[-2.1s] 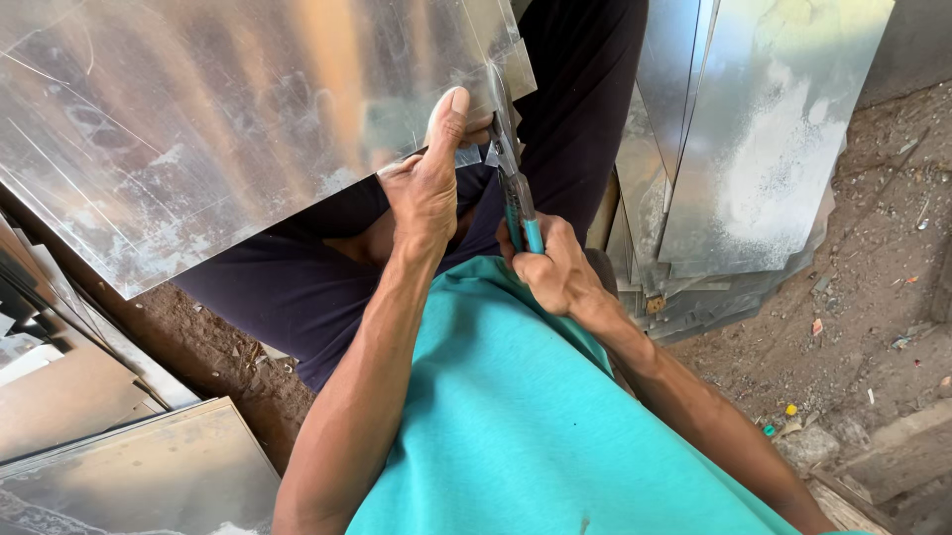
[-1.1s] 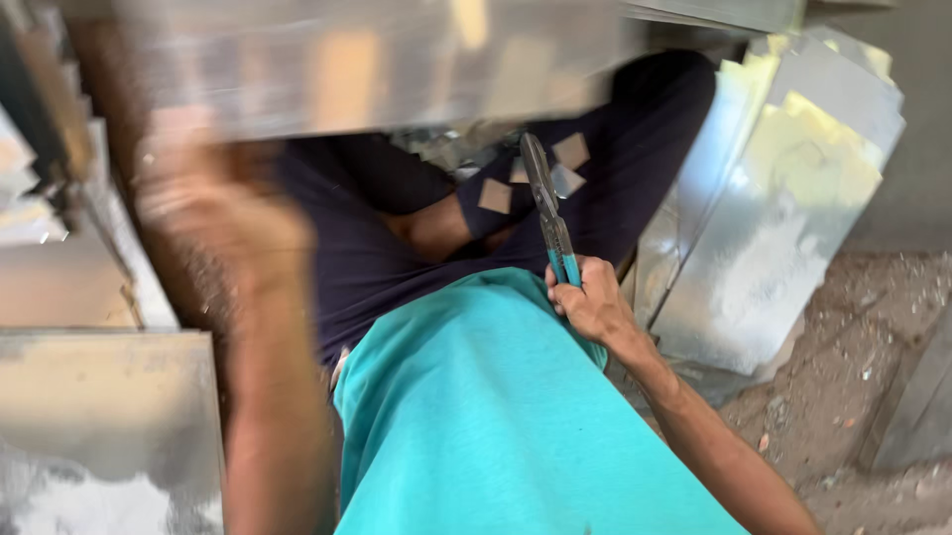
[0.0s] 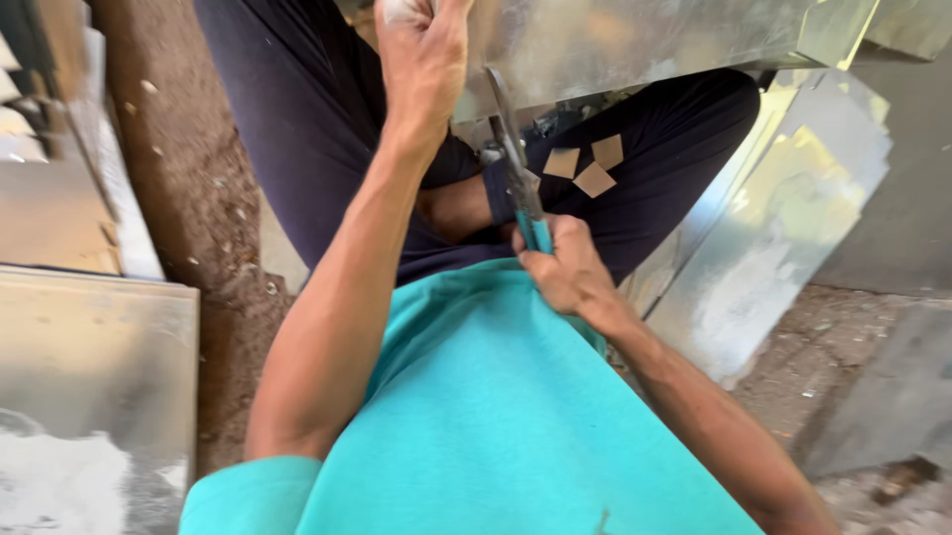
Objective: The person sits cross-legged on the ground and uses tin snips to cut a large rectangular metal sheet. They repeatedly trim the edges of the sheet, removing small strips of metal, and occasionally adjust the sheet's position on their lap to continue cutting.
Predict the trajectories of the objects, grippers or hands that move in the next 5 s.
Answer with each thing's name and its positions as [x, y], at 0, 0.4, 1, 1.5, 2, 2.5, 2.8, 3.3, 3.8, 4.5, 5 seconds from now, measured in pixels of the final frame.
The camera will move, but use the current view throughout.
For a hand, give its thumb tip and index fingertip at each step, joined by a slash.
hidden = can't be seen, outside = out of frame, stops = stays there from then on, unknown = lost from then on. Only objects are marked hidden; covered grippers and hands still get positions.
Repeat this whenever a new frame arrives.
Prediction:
tin snips with teal handles: [521, 175] [620, 212] [622, 208] [599, 216] [588, 230] [590, 238] [585, 245] [581, 201] [530, 178] [541, 173] [620, 210]
large rectangular metal sheet: [625, 37] outside outside outside outside hidden hidden hidden hidden hidden hidden
left hand: outside/[449, 34] [592, 111]/[588, 118] [633, 134]/[624, 125] [602, 108]/[580, 111] [509, 81]/[493, 51] unknown
right hand: [527, 262]/[523, 261] [592, 294]/[578, 256] [597, 273]/[583, 248] [606, 278]/[607, 263] [576, 288]/[570, 284] [573, 300]/[568, 294] [572, 307]/[565, 301] [576, 282]/[564, 274] [539, 272]/[512, 234] [552, 262]/[548, 262] [599, 286]/[580, 249]

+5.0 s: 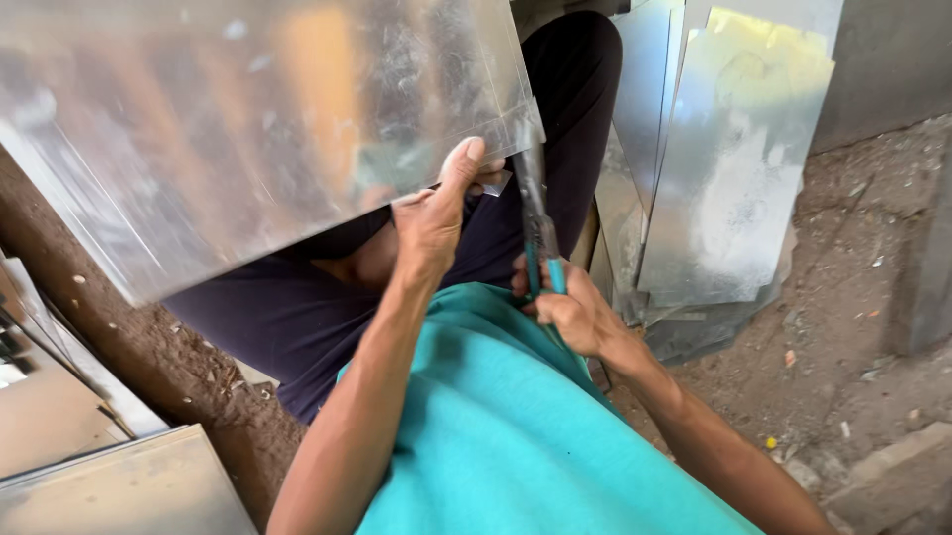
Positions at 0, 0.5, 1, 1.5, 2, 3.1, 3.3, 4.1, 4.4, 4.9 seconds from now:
tin snips with teal handles: [537, 220] [525, 211] [519, 215] [515, 230] [433, 244] [549, 224] [536, 216] [541, 189] [535, 216] [486, 238]
large rectangular metal sheet: [268, 104] [269, 125] [229, 127] [234, 143] [465, 57] [258, 118] [281, 127] [246, 109] [229, 113] [440, 48]
left hand: [465, 151]/[471, 148] [478, 151]/[481, 141] [454, 132]/[447, 134] [35, 271]/[103, 257] [331, 208]/[334, 199] [464, 151]/[472, 146] [500, 138]/[503, 128] [452, 123]/[442, 126] [394, 157]/[358, 120] [300, 190]/[313, 190]
right hand: [542, 304]/[517, 269] [534, 291]/[516, 269] [548, 281]/[552, 275] [541, 295]/[539, 295] [471, 330]/[442, 292] [549, 309]/[522, 273] [538, 298]/[515, 260] [581, 256]/[581, 242] [561, 279]/[558, 275] [523, 309]/[504, 294]

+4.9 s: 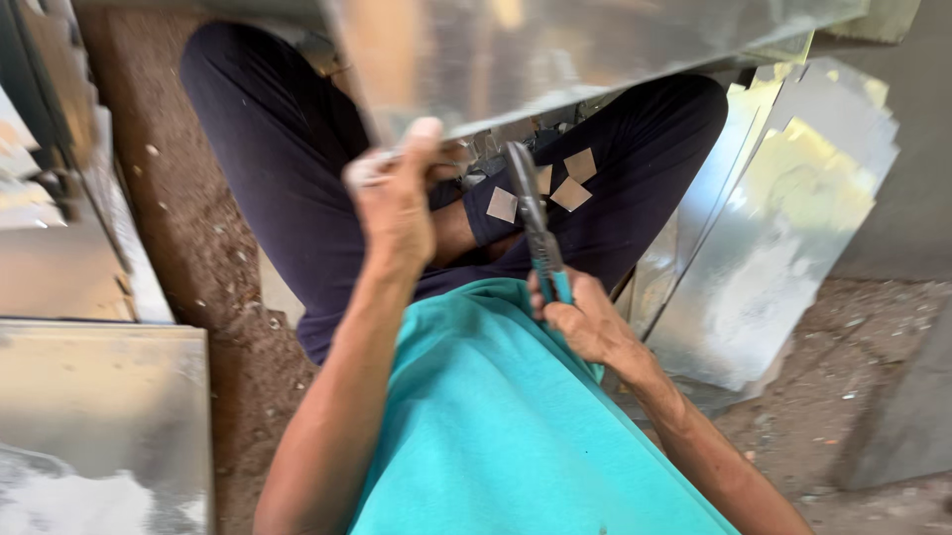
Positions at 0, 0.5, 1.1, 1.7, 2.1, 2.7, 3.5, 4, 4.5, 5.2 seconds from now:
tin snips with teal handles: [538, 235] [500, 211] [510, 197] [585, 211] [592, 209] [586, 218] [561, 234] [512, 209] [512, 201] [606, 223]
large rectangular metal sheet: [565, 48] [618, 49] [631, 46] [418, 52] [426, 59] [367, 39] [557, 57] [599, 68] [596, 62] [438, 36]
left hand: [405, 122]/[413, 128] [440, 140]/[440, 132] [422, 16]/[421, 78] [573, 134]/[575, 136] [577, 141]/[577, 140] [569, 113]/[561, 114] [388, 138]/[373, 118] [460, 143]/[463, 138] [434, 70]/[439, 117] [610, 140]/[604, 134]
right hand: [553, 311]/[536, 294] [513, 300]/[489, 259] [524, 281]/[520, 280] [569, 294]/[552, 257] [581, 291]/[563, 259] [601, 283]/[598, 277] [571, 311]/[560, 302] [527, 304]/[501, 263] [529, 281]/[524, 280] [577, 296]/[562, 260]

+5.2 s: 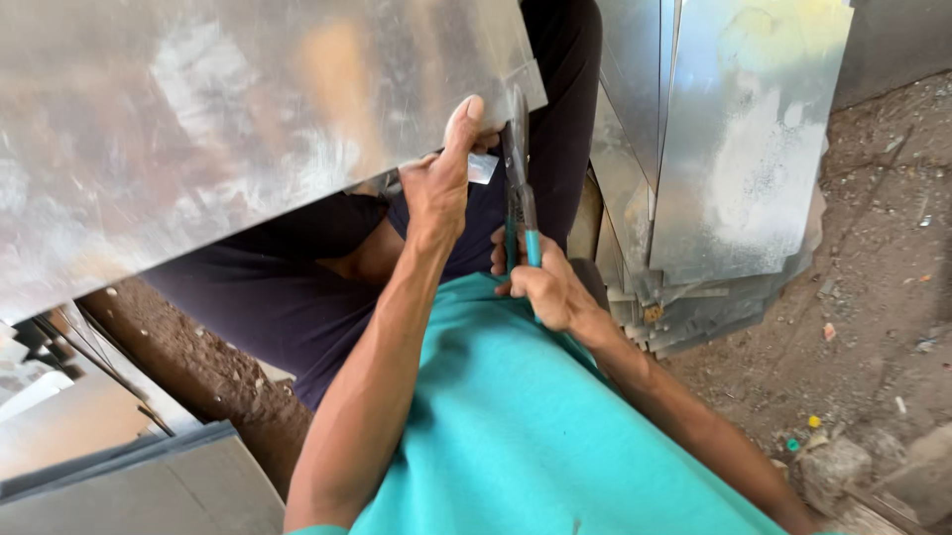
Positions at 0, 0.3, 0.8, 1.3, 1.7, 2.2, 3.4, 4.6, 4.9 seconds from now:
tin snips with teal handles: [521, 193] [521, 185] [532, 187] [500, 195] [503, 202] [506, 204] [392, 227] [507, 192] [502, 186]
large rectangular metal sheet: [245, 104] [262, 111] [247, 117] [95, 92] outside hidden hidden hidden hidden
large rectangular metal sheet: hidden hidden hidden hidden outside outside outside [233, 81] [228, 91]
left hand: [474, 115]/[474, 107] [476, 117]/[472, 108] [466, 118]/[460, 118] [425, 167]/[408, 148] [105, 24]/[34, 18] outside [283, 199]/[277, 183] [446, 116]/[449, 107] [448, 118]/[449, 106]
right hand: [518, 280]/[495, 246] [519, 274]/[500, 240] [535, 256]/[540, 256] [534, 266]/[529, 259] [528, 273]/[521, 271] [529, 277]/[522, 276] [439, 313]/[406, 279] [516, 279]/[494, 246] [512, 271]/[493, 244]

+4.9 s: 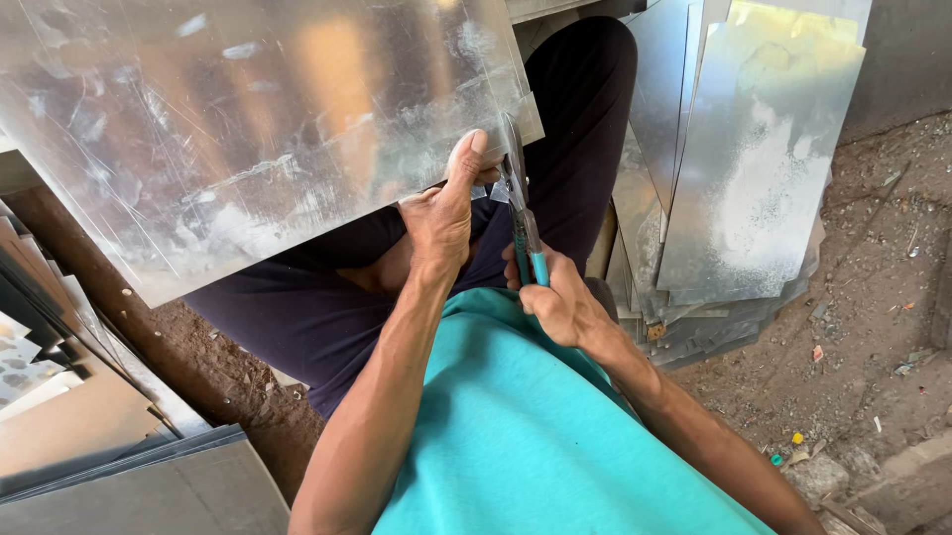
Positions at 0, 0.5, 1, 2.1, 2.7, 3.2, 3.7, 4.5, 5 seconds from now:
tin snips with teal handles: [522, 213] [523, 198] [527, 234] [437, 242] [565, 235] [558, 217] [554, 208] [504, 242] [438, 253]
large rectangular metal sheet: [268, 111] [214, 98] [204, 132] [442, 75] [297, 122] [301, 122] [265, 106] [378, 60] [501, 29]
left hand: [478, 148]/[477, 136] [429, 138]/[424, 142] [125, 275]/[143, 249] [288, 168]/[315, 183] [504, 147]/[503, 140] [524, 142]/[526, 139] [469, 127]/[459, 127] [232, 220]/[243, 227] [336, 221]/[342, 210]
right hand: [529, 294]/[511, 267] [562, 268]/[566, 252] [554, 291]/[551, 291] [471, 311]/[472, 313] [559, 314]/[536, 275] [558, 301]/[534, 273] [587, 266]/[583, 252] [534, 312]/[526, 309] [478, 336]/[450, 304]

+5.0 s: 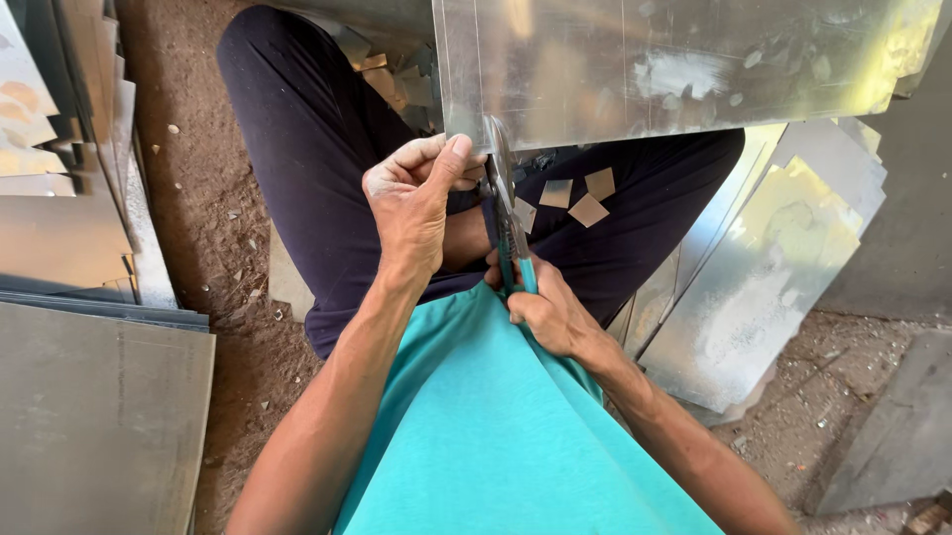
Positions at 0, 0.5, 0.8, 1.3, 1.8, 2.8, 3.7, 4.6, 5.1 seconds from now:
tin snips with teal handles: [509, 220] [503, 214] [537, 238] [593, 233] [589, 222] [559, 242] [520, 210] [614, 237] [608, 241]
large rectangular metal sheet: [662, 59] [651, 66] [540, 48] [453, 43] [443, 51] [573, 61] [609, 76] [480, 61] [473, 48]
left hand: [459, 141]/[462, 137] [463, 78]/[457, 113] [462, 81]/[469, 131] [592, 151]/[586, 140] [589, 145]/[581, 138] [402, 107]/[417, 109] [478, 101]/[470, 123] [628, 161]/[620, 154] [612, 160]/[603, 156]
right hand: [516, 308]/[492, 273] [506, 288]/[504, 292] [569, 308]/[550, 293] [573, 303]/[558, 268] [568, 279]/[562, 281] [563, 311]/[549, 299] [522, 277]/[520, 280] [589, 297]/[577, 261] [596, 289]/[594, 287]

